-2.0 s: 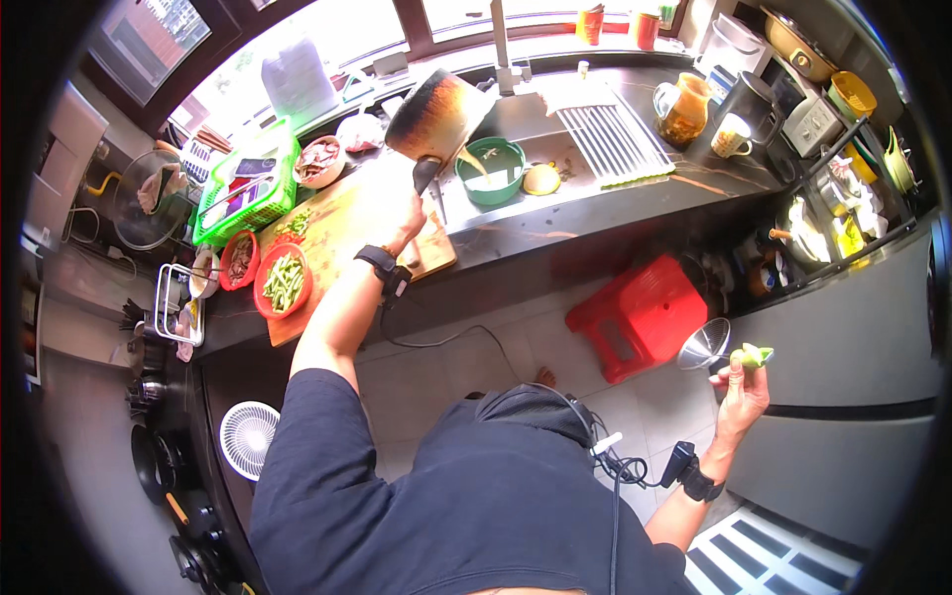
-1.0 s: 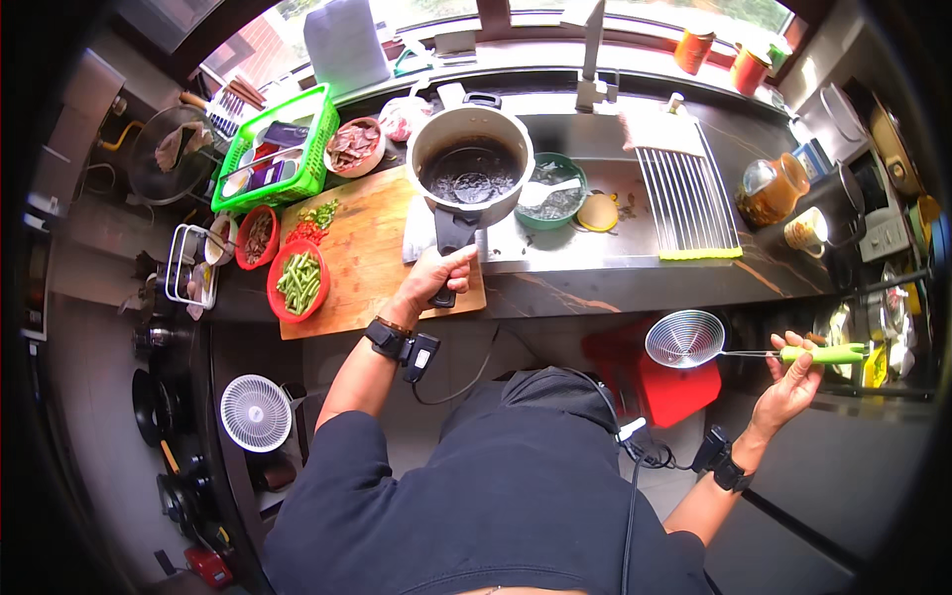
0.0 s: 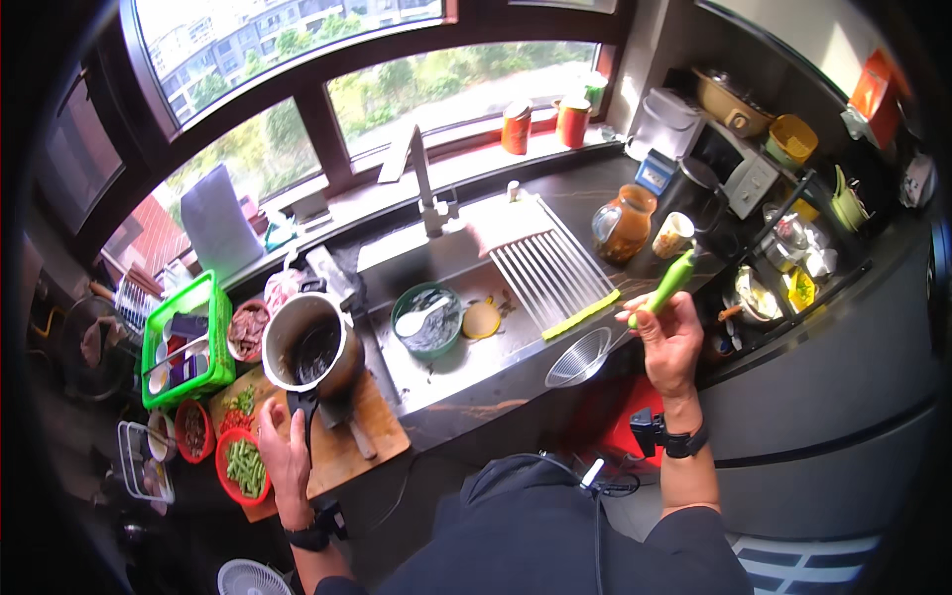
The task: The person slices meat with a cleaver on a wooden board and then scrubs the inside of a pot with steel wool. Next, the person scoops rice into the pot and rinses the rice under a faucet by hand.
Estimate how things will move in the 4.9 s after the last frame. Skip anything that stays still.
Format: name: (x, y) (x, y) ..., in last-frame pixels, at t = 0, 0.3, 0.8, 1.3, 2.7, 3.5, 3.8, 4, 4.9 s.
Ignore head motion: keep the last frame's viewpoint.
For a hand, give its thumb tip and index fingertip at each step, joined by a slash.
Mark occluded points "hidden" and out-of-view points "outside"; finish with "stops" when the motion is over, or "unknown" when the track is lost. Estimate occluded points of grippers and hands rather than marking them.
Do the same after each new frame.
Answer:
wire skimmer with green handle: (614, 336) (629, 323) (677, 357) (618, 306) (446, 328) (564, 240) (662, 238) (786, 175) hidden
left hand: (301, 414)/(279, 400) (545, 410)/(530, 353) (691, 290)/(692, 278) (691, 269)/(695, 250) (455, 365)/(437, 345) (546, 203)/(550, 210) (619, 198)/(625, 185) (626, 229)/(630, 224) (532, 294)/(532, 291)
right hand: (641, 313)/(650, 304) (628, 303)/(639, 283) (690, 293)/(693, 277) (676, 259)/(687, 210) (489, 356)/(478, 357) (647, 294)/(619, 284) (726, 309)/(718, 310) (819, 274)/(815, 277) unknown

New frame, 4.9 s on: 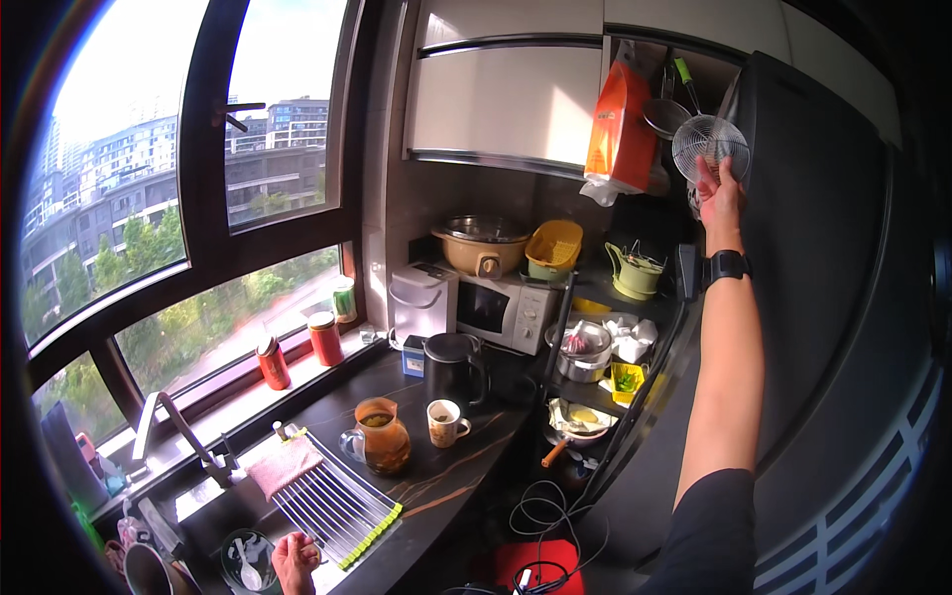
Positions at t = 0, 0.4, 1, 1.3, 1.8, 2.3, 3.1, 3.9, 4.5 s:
metal pressure cooker pot with black handle: (152, 574) (152, 574) (152, 574) (152, 574) (152, 574) (152, 574) (159, 590) (195, 545) (208, 524)
wire skimmer with green handle: (701, 122) (693, 113) (685, 113) (677, 121) (668, 146) hidden hidden hidden hidden
left hand: (298, 537)/(302, 533) (299, 551)/(301, 546) (292, 551)/(296, 548) (293, 553)/(298, 551) (298, 566)/(306, 568) (272, 583)/(275, 581) unknown
right hand: (727, 156)/(719, 158) (723, 144)/(709, 140) (716, 145)/(703, 140) (701, 159)/(691, 155) (665, 194)/(676, 207) (504, 287)/(503, 274) (261, 525)/(260, 521) (239, 455)/(243, 448) (249, 458)/(249, 454)

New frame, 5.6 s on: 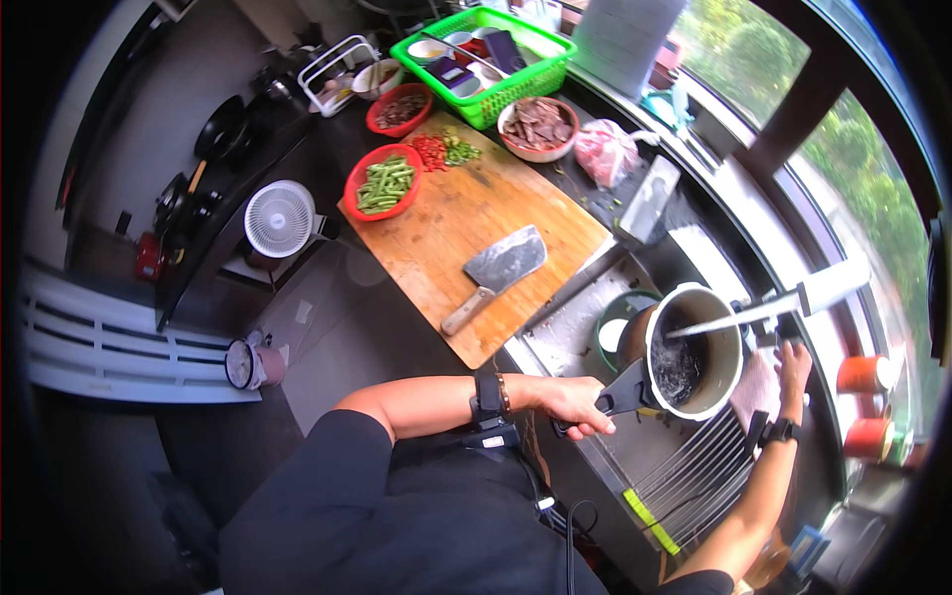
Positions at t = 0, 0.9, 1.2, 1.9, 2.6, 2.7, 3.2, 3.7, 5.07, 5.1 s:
metal pressure cooker pot with black handle: (683, 353) (582, 342) (474, 291) (480, 215) (491, 218) stops
steel wool scrubber: hidden hidden hidden hidden hidden hidden hidden (439, 54) (340, 30) (330, 36)
left hand: (618, 429)/(600, 422) (546, 422)/(523, 418) (458, 393)/(444, 390) (447, 303)/(446, 313) (377, 53)/(380, 55) (393, 47)/(397, 51) (428, 50)/(430, 55) (432, 55)/(434, 57) (323, 33)/(330, 33) (311, 37)/(319, 36)
right hand: (787, 341)/(785, 345) (749, 347)/(760, 329) (641, 365)/(644, 345) (453, 280)/(442, 298) (481, 321)/(482, 328) (477, 344)/(483, 347) (420, 379)/(436, 390) (419, 385)/(425, 387) (491, 430)/(503, 425) (492, 436)/(503, 430)

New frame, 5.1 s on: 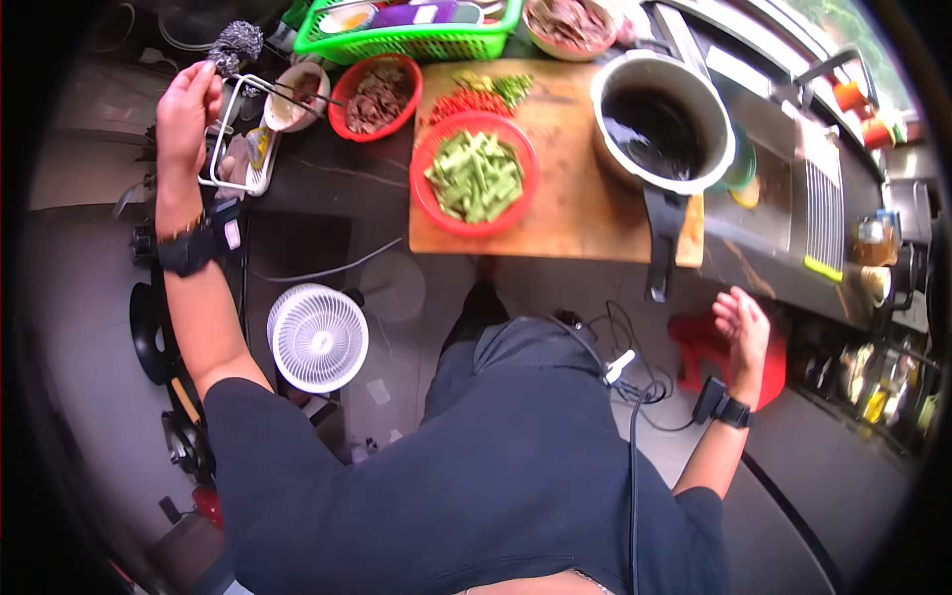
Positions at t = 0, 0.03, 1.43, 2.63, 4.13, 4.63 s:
metal pressure cooker pot with black handle: (660, 125) (660, 125) (657, 125) (768, 226) (775, 238) (774, 232)
steel wool scrubber: (235, 46) (238, 50) (799, 250) (769, 200) (740, 231) hidden
left hand: (211, 67)/(218, 63) (206, 73)/(215, 67) (665, 216)/(675, 227) (766, 314)/(755, 325) stops
right hand: (745, 297)/(736, 288) (748, 300)/(739, 291) (811, 248)/(800, 238) (777, 193)/(768, 190) (740, 251)/(738, 256) (773, 236)/(770, 228)

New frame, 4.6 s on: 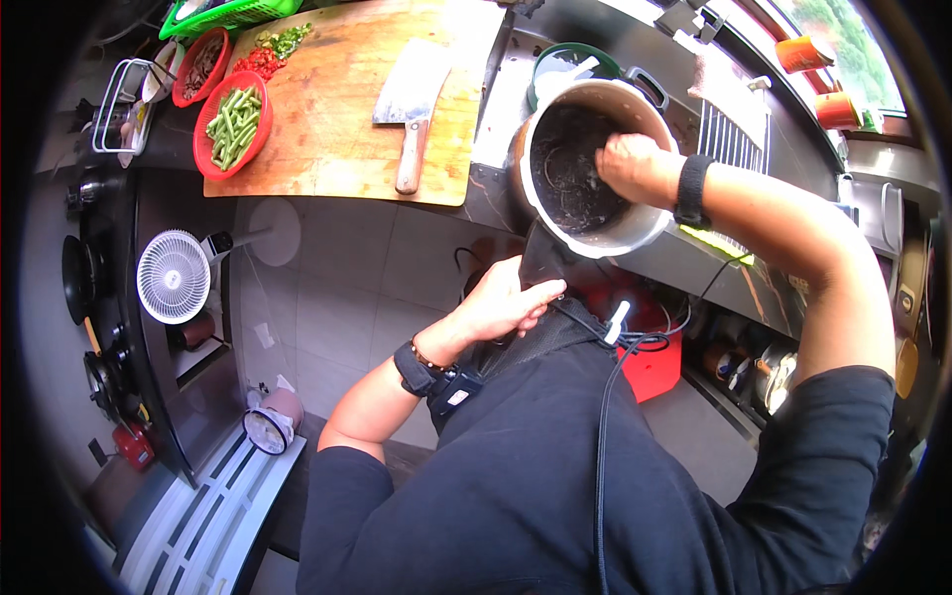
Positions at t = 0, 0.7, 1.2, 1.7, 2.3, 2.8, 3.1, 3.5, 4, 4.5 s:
metal pressure cooker pot with black handle: (597, 168) (586, 158) (580, 157) (591, 156) (582, 143) (583, 143) (579, 140) stops
left hand: (564, 288)/(551, 292) (555, 282)/(536, 292) (547, 282)/(527, 290) (552, 277)/(533, 289) (556, 263)/(531, 282) (558, 265)/(536, 280) (561, 261)/(538, 275) (560, 255)/(539, 269) (553, 249)/(523, 266) (549, 257)/(528, 271)
right hand: (624, 184)/(622, 174) (539, 159)/(533, 147) (510, 141)/(512, 137) (543, 195)/(541, 189) (581, 170)/(578, 169) (547, 151)/(540, 150) (583, 181)/(584, 181) (594, 142)/(585, 136) (524, 120)/(531, 116) (534, 124)/(537, 118)

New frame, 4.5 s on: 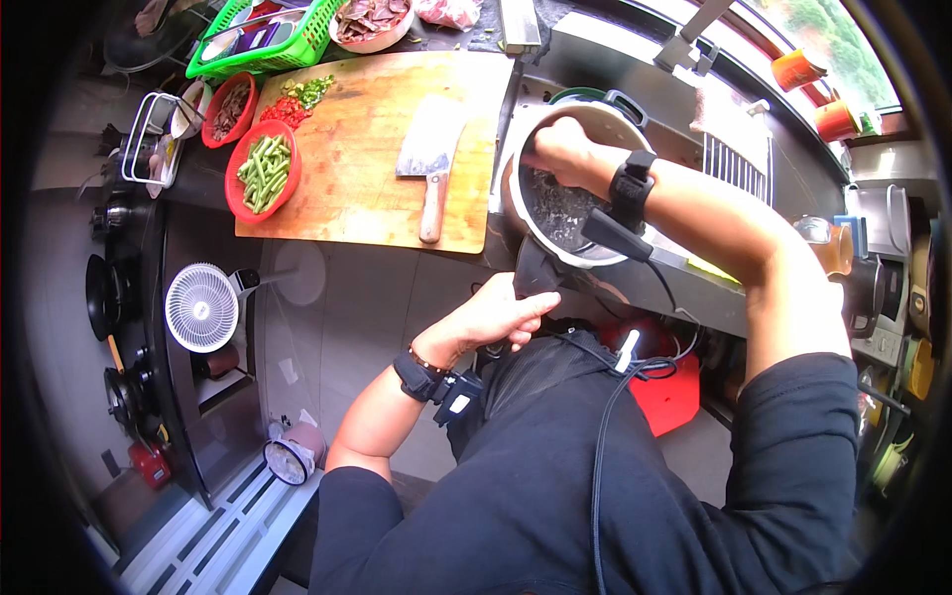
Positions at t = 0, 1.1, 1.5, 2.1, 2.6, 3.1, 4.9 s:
metal pressure cooker pot with black handle: (582, 183) (586, 174) (586, 172) (591, 168) (601, 177) (593, 171) (581, 159)
left hand: (560, 300)/(541, 313) (568, 287)/(552, 291) (574, 286)/(552, 289) (571, 285)/(551, 291) (574, 288)/(555, 292) (577, 283)/(556, 287) (562, 273)/(545, 278)
right hand: (544, 173)/(547, 166) (555, 213)/(542, 200) (568, 146)/(555, 137) (531, 146)/(524, 136) (541, 203)/(537, 199) (599, 172)/(601, 170) (547, 180)/(542, 171)

